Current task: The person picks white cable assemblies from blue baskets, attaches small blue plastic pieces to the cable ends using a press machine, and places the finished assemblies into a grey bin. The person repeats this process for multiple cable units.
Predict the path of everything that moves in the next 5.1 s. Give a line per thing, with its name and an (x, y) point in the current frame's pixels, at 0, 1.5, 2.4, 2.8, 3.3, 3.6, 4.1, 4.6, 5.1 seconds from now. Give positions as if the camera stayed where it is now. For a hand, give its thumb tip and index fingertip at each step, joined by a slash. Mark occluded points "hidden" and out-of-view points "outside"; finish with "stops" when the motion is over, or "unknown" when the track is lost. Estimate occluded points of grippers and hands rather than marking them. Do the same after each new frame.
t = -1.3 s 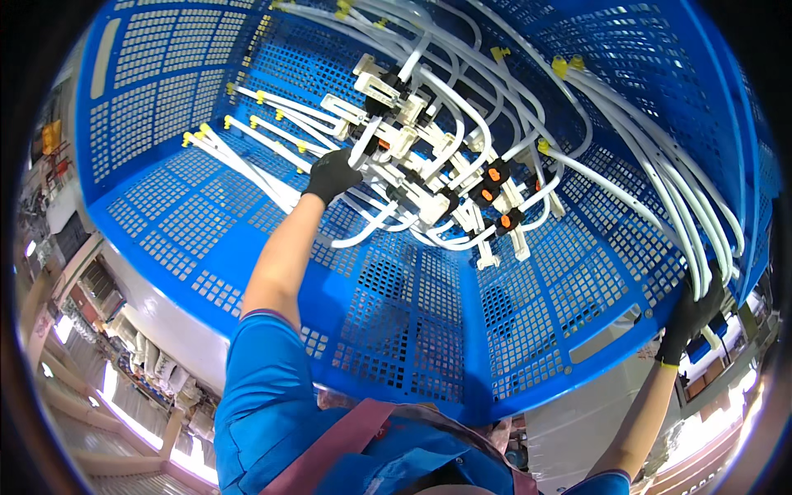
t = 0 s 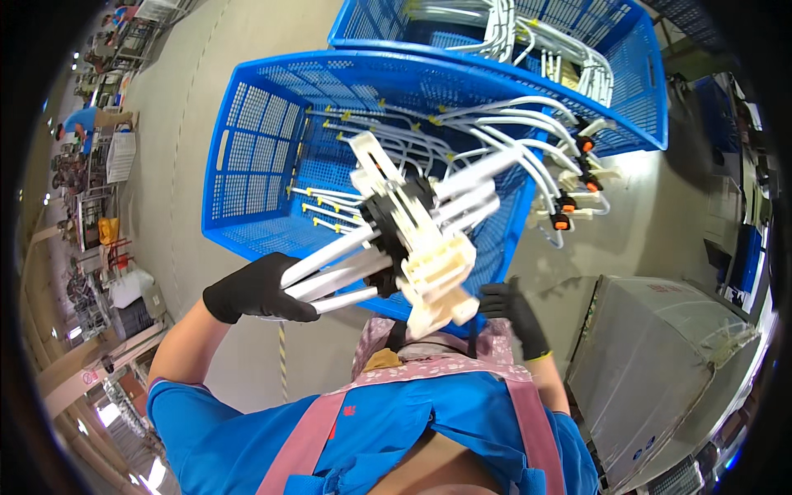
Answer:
bunch of white tube assemblies with black and cream clamps: (398, 233) (562, 226) (556, 264) (549, 262) stops
bunch of white tube assemblies with orange buttons: (429, 202) (429, 202) (429, 202) (429, 202) (429, 202) (429, 202) (429, 202) (433, 203) (439, 215)
left hand: (314, 320)/(318, 288) (626, 319)/(622, 302) (482, 288)/(471, 295) (514, 224)/(512, 224) (503, 216)/(505, 212) (463, 235)/(458, 237) (469, 224)/(463, 219) (446, 227)/(436, 221) (447, 256)/(441, 250)
right hand: (503, 281)/(482, 290) (639, 251)/(618, 226) (597, 274)/(596, 245) (595, 239)/(602, 222) (531, 213)/(525, 182) (539, 221)/(535, 194) (540, 255)/(548, 218) (546, 259)/(553, 225) (540, 262)/(551, 229)

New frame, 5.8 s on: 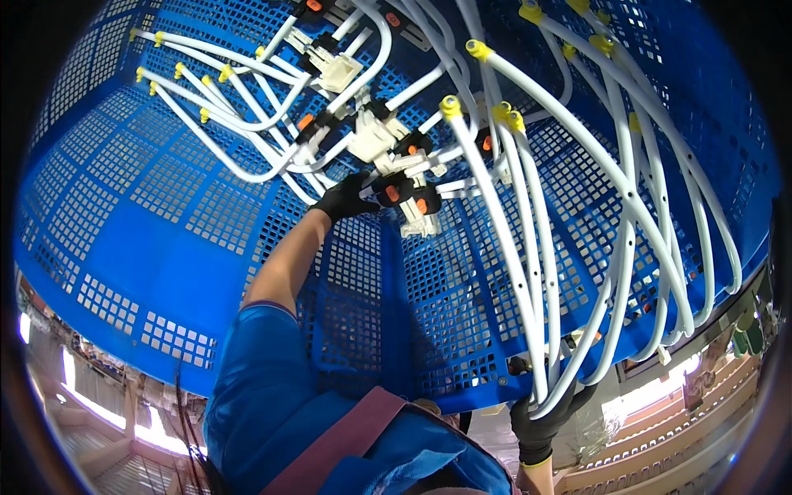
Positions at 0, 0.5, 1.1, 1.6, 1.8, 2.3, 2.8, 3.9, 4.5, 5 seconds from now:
bunch of white tube assemblies with orange buttons: (402, 173) (408, 177) (402, 220) outside hidden hidden hidden (663, 480) (585, 390) (586, 351)
left hand: (380, 208)/(374, 176) (371, 216)/(371, 198) (363, 256)/(361, 247) outside/(214, 487) outside unknown
right hand: (527, 392)/(573, 368) (533, 391)/(567, 360) (531, 384)/(569, 351) (527, 352)/(574, 333) (519, 351)/(578, 336) unknown

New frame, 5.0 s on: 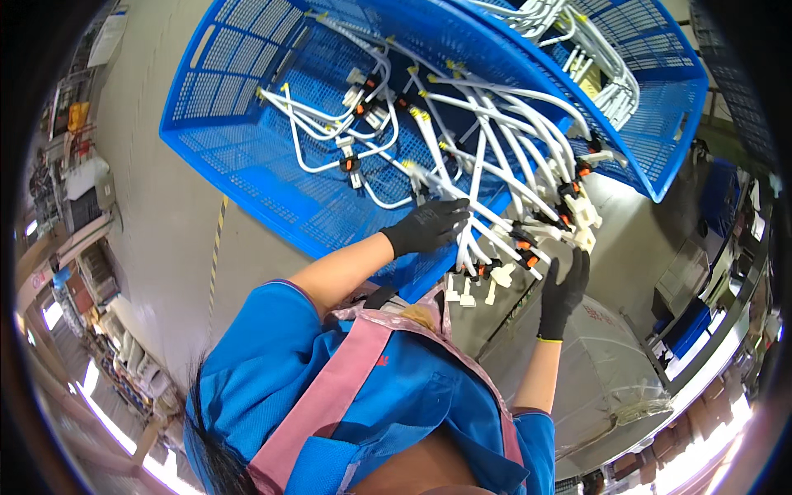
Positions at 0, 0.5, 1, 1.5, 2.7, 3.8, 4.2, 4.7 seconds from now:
white tube assembly with black and cream clamp: (418, 192) (418, 192) (424, 199) (398, 206) (129, 278) (553, 253) (526, 261) (489, 266)
white tube assembly with black and cream clamp: hidden hidden hidden (448, 191) (258, 98) hidden (625, 311) (534, 249)
left hand: (452, 237)/(466, 216) (398, 219)/(399, 210) (434, 189)/(433, 181) (415, 222)/(414, 218) (169, 233)/(179, 204) (535, 395)/(544, 390) (496, 345)/(510, 320) (390, 223)/(386, 205)
right hand: (558, 263)/(577, 249) (497, 172)/(515, 156) (500, 178)/(519, 161) (500, 172)/(515, 159) (505, 159)/(519, 147) outside (562, 443)/(569, 413) (520, 296)/(533, 286)

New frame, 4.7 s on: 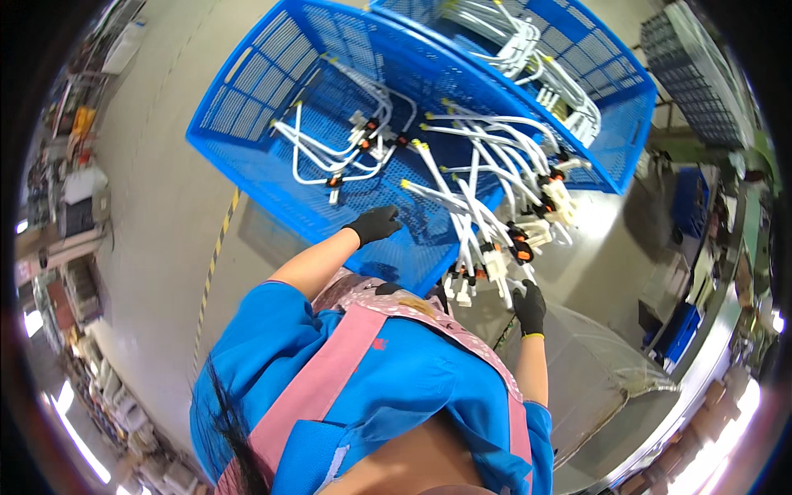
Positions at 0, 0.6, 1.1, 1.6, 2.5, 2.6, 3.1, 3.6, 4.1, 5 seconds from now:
white tube assembly with black and cream clamp: (522, 247) (507, 232) hidden hidden hidden hidden hidden hidden hidden hidden
bunch of bent white tube assemblies with cream brackets: (363, 146) (363, 146) (367, 147) (377, 164) (369, 159) (370, 159) (348, 145) (387, 172) (381, 167) (340, 123)
left hand: (399, 228)/(394, 215) (343, 209)/(339, 201) (357, 169)/(350, 150) (365, 188)/(359, 189) (350, 192)/(346, 196) (347, 193)/(345, 196) (327, 178)/(326, 176) (368, 204)/(369, 195) (361, 169)/(354, 168) (313, 135)/(320, 141)
right hand: (515, 290)/(525, 281) (413, 230)/(420, 222) (371, 220)/(372, 217) (370, 205)/(374, 202) (404, 162)/(401, 167) (405, 162)/(402, 165) (399, 164)/(409, 168) (376, 195)/(380, 188) (373, 206)/(375, 200) (307, 161)/(309, 150)

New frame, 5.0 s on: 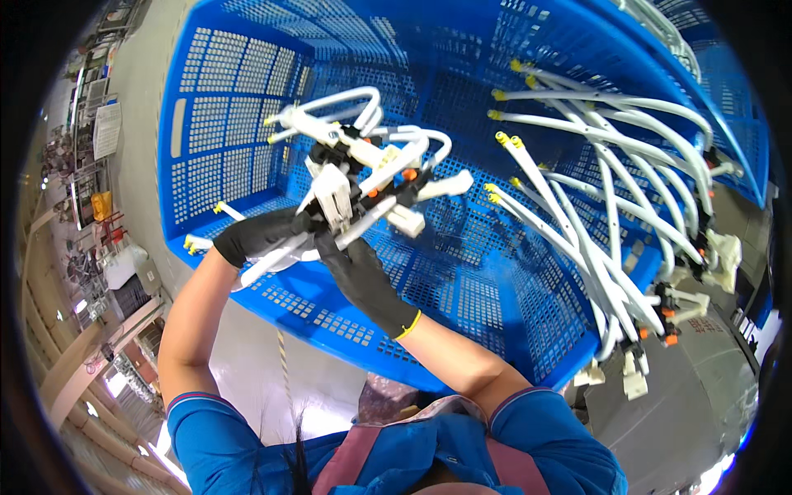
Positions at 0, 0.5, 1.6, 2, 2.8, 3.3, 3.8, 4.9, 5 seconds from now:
bunch of bent white tube assemblies with cream brackets: (353, 173) hidden hidden outside (568, 418) (574, 383) (601, 388) stops
left hand: (310, 224)/(332, 210) outside/(261, 445) unknown
right hand: (322, 258)/(319, 235) outside/(305, 486) outside (612, 446)/(624, 426) (707, 373)/(712, 348) (731, 298)/(729, 282) unknown

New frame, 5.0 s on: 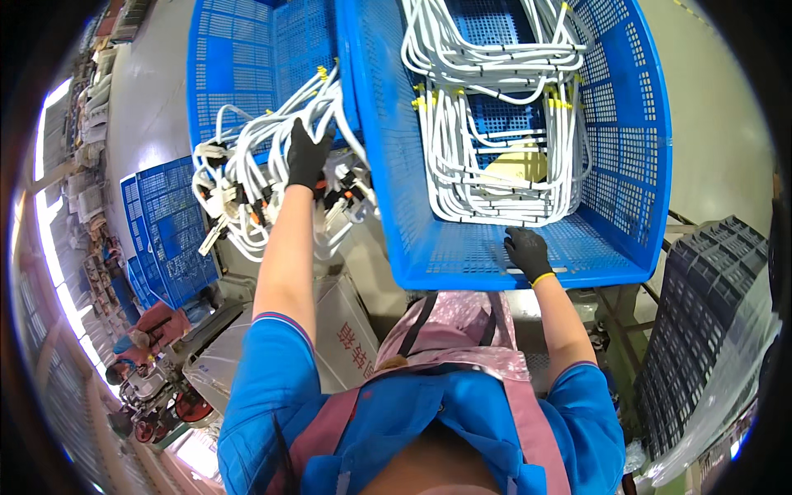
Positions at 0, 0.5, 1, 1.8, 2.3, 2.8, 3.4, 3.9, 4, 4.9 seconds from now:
bundle of white U-shaped tubes with black bands: (501, 196) (501, 196) (500, 198) (494, 203) (491, 204) (502, 233) (530, 321) (522, 362) (414, 453) (475, 477)
left hand: (333, 136)/(296, 122) (317, 155)/(284, 146) (303, 172)/(284, 162) (383, 187)/(346, 172) (388, 186)/(358, 169) (391, 174)/(372, 160) (385, 233)/(393, 215) (307, 347)/(362, 330) (270, 356)/(329, 343) (413, 391)/(474, 369)
right hand: (506, 242)/(508, 232) (499, 208)/(498, 197) (500, 241)/(506, 233) (497, 194)/(505, 198) (489, 214)/(494, 217) (526, 246)/(537, 246) (572, 294)/(584, 286) (564, 364)/(581, 347) (559, 375)/(576, 358) (525, 368)/(531, 359)

